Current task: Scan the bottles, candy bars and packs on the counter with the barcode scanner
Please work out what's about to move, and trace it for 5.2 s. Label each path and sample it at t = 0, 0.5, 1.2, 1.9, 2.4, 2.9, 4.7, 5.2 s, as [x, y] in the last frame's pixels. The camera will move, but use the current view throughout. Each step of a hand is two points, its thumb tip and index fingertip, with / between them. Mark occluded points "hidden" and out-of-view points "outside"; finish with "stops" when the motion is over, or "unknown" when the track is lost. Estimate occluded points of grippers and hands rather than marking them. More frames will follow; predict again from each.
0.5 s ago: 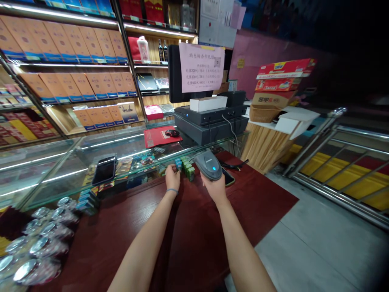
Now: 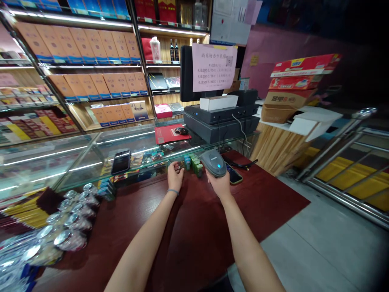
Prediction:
gray barcode scanner: [214, 163] [194, 173] [173, 192] hidden hidden [184, 182] hidden hidden
small blue-green gum pack: hidden hidden [107, 193] [125, 198] [127, 198] [131, 190] [188, 164] [188, 164]
left hand: [183, 169]/[178, 163] [133, 186]/[128, 182] [116, 198]/[105, 187] [121, 197]/[122, 184] [121, 195]/[123, 184] [130, 192]/[126, 182] [190, 168]/[186, 165] [173, 174]/[169, 170]
right hand: [204, 170]/[208, 167] [186, 182]/[190, 177] [168, 205]/[171, 187] unknown

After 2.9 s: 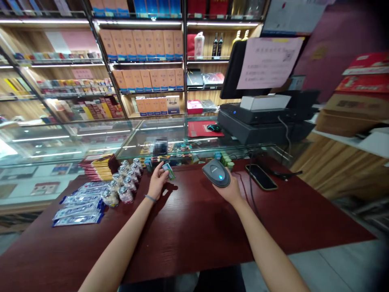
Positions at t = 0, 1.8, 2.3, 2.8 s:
small blue-green gum pack: [168, 170] [219, 160] [219, 160] hidden
left hand: [169, 171]/[164, 162] [220, 164]/[216, 161] [204, 166]/[200, 161] [164, 169]/[161, 165]

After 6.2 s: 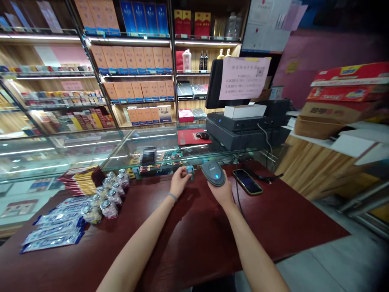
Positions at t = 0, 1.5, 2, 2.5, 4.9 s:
gray barcode scanner: [213, 173] hidden [210, 176] [193, 188] [184, 198]
small blue-green gum pack: [190, 171] [209, 171] hidden hidden hidden
small blue-green gum pack: [137, 173] [137, 173] [137, 173] [138, 173] [152, 182]
left hand: [192, 174]/[188, 170] [205, 176]/[202, 172] [156, 176]/[152, 173] [143, 176]/[135, 168] [149, 179]/[150, 174]

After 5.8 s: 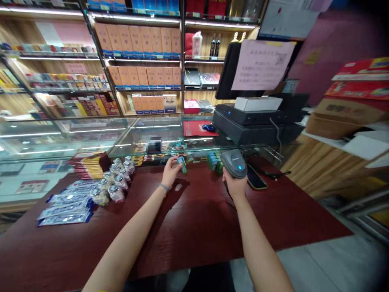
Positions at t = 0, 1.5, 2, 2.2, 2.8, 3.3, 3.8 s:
gray barcode scanner: [234, 164] [247, 162] [237, 164] [226, 166] [185, 192] [183, 195] [182, 198]
small blue-green gum pack: [182, 164] [217, 168] [217, 168] hidden hidden hidden hidden
small pink candy bottle with silver cap: [117, 194] [117, 194] [117, 194] [117, 194] [117, 194] [121, 193] [148, 178]
left hand: [184, 164]/[179, 158] [217, 173]/[212, 168] [201, 168]/[196, 161] [179, 172]/[173, 164] [119, 195]/[106, 184] [123, 197]/[120, 186] [142, 177]/[144, 167]
right hand: [222, 168]/[226, 174] [234, 164]/[235, 172] [224, 167]/[228, 174] [213, 171]/[217, 177] [181, 200]/[183, 189] [180, 203]/[181, 192] [186, 202]/[182, 189]

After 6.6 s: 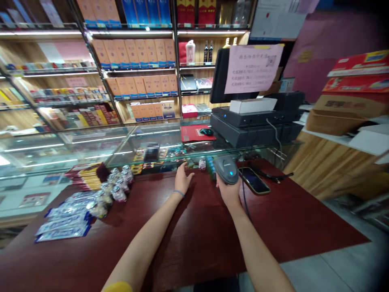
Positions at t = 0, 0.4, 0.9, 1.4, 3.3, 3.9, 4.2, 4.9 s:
gray barcode scanner: [226, 170] [204, 175] [176, 195] [170, 203] [207, 175] [232, 166] [238, 165] [230, 167]
small pink candy bottle with silver cap: [119, 195] [119, 195] [119, 195] [122, 194] [170, 175] [201, 166] [204, 166] [203, 169]
left hand: [192, 174]/[188, 163] [150, 185]/[146, 177] [119, 196]/[111, 186] [125, 198]/[119, 188] [172, 177]/[170, 171] [205, 170]/[200, 166] [205, 171]/[203, 166] [195, 174]/[191, 167]
right hand: [216, 174]/[219, 169] [196, 183]/[204, 175] [175, 203]/[178, 192] [171, 209]/[172, 199] [206, 182]/[211, 172] [224, 172]/[232, 168] [228, 171]/[236, 167] [220, 173]/[229, 168]

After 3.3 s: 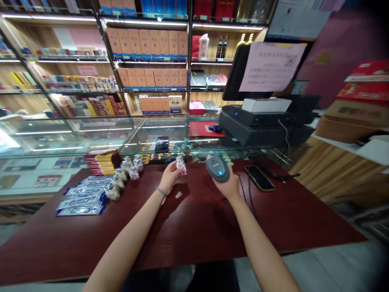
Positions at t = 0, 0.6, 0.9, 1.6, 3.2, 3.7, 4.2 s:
gray barcode scanner: [218, 169] [243, 162] [248, 162] [241, 163] [189, 189] [191, 188] [193, 187]
small pink candy bottle with silver cap: [181, 165] [210, 160] [212, 161] stops
small pink candy bottle with silver cap: [134, 174] [134, 174] [134, 174] [134, 174] [152, 174] [158, 177] [158, 178]
left hand: [183, 167]/[181, 162] [213, 165]/[209, 160] [213, 166]/[211, 161] [204, 168]/[201, 161] [149, 174]/[147, 167] [154, 177]/[158, 169] [157, 177]/[154, 167]
right hand: [216, 174]/[221, 166] [234, 167]/[242, 164] [238, 166]/[246, 163] [231, 167]/[239, 164] [195, 193]/[191, 183] unknown

